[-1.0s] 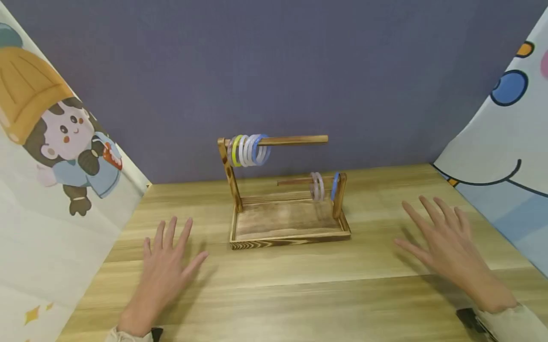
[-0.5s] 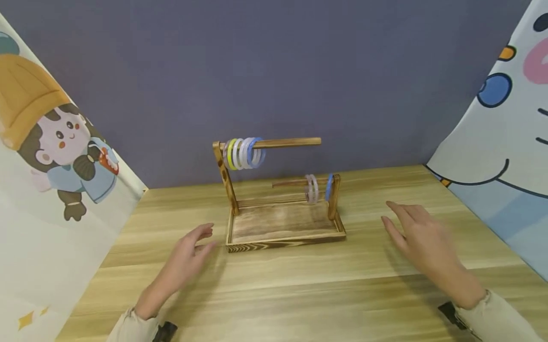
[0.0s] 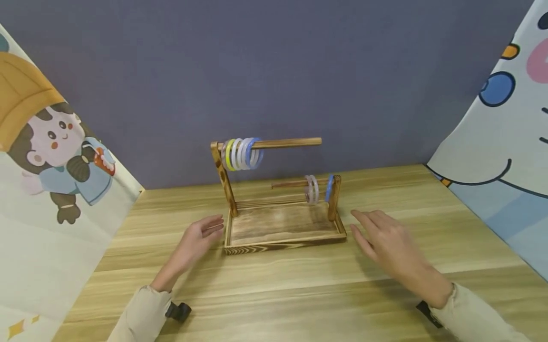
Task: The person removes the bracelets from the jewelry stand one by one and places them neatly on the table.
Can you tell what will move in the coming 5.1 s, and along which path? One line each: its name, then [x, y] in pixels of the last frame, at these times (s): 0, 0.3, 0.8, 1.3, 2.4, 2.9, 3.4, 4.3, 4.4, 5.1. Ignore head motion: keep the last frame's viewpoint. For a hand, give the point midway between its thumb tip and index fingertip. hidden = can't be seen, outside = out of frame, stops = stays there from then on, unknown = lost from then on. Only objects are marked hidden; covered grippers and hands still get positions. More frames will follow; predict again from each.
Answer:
right hand: [356, 221] [341, 223] [313, 214] [294, 202] [266, 184] [259, 175] [254, 167] [255, 165] [257, 164] [260, 162]

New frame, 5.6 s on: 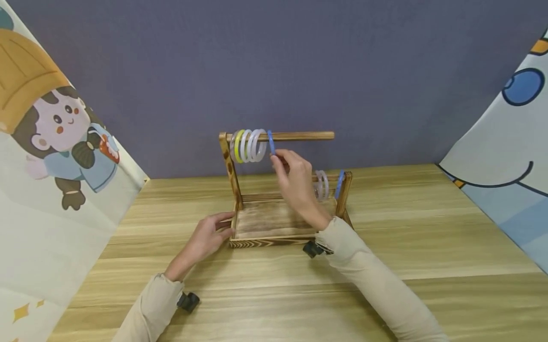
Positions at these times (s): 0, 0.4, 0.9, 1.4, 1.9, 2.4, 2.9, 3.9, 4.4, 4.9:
blue bangle bracelet: [271, 143] [275, 144] [284, 144] [293, 144] [302, 144] [309, 144] [315, 144] [334, 145] [352, 148] [364, 158]
right hand: [274, 155] [277, 155] [285, 156] [294, 156] [304, 156] [311, 156] [317, 156] [338, 154] [354, 158] [376, 165]

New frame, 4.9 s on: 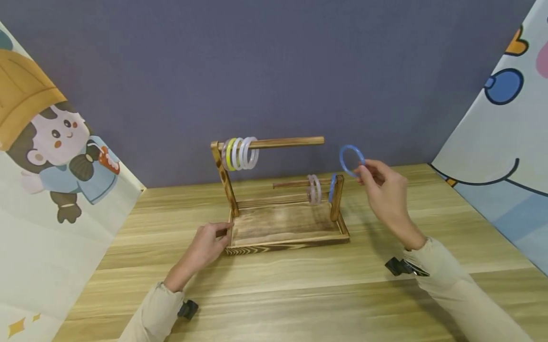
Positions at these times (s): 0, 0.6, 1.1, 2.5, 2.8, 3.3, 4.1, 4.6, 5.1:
blue bangle bracelet: [352, 161] [361, 176] [361, 184] [363, 200] [363, 202] [360, 208] stops
right hand: [364, 166] [375, 177] [376, 182] [377, 196] [375, 198] [375, 207] stops

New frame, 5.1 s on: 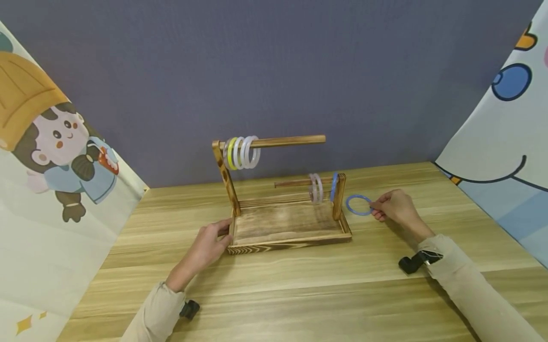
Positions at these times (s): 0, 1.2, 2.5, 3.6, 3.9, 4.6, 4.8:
right hand: [376, 207] [367, 184] [293, 174] [256, 168] [252, 165] stops

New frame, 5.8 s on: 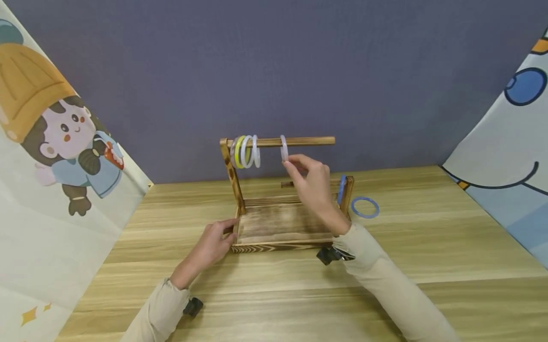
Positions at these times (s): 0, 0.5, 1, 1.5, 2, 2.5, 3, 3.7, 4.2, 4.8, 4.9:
pale lavender translucent bangle: [284, 150] [293, 150] [301, 149] [306, 148] [312, 148] [324, 146] [337, 147] [362, 163] [370, 180] [377, 186] [379, 186]
right hand: [286, 161] [294, 160] [304, 158] [311, 157] [318, 155] [331, 153] [349, 153] [376, 168] [387, 180] [394, 180] [395, 182]

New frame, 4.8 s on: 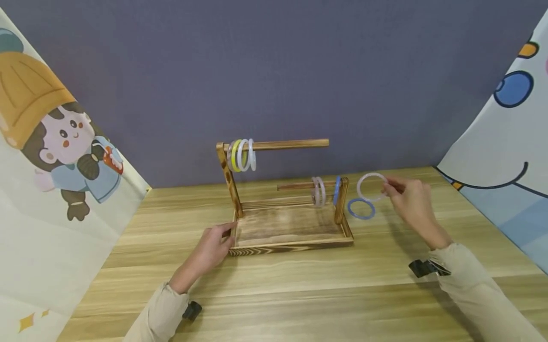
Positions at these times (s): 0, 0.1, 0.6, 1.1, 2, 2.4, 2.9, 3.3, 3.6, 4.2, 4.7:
pale lavender translucent bangle: [372, 187] [374, 187] [380, 192] [386, 198] [386, 206] stops
right hand: [388, 181] [389, 183] [396, 189] [402, 196] [401, 210] [401, 212] [402, 210] [395, 200] [389, 193] [365, 183] [326, 179]

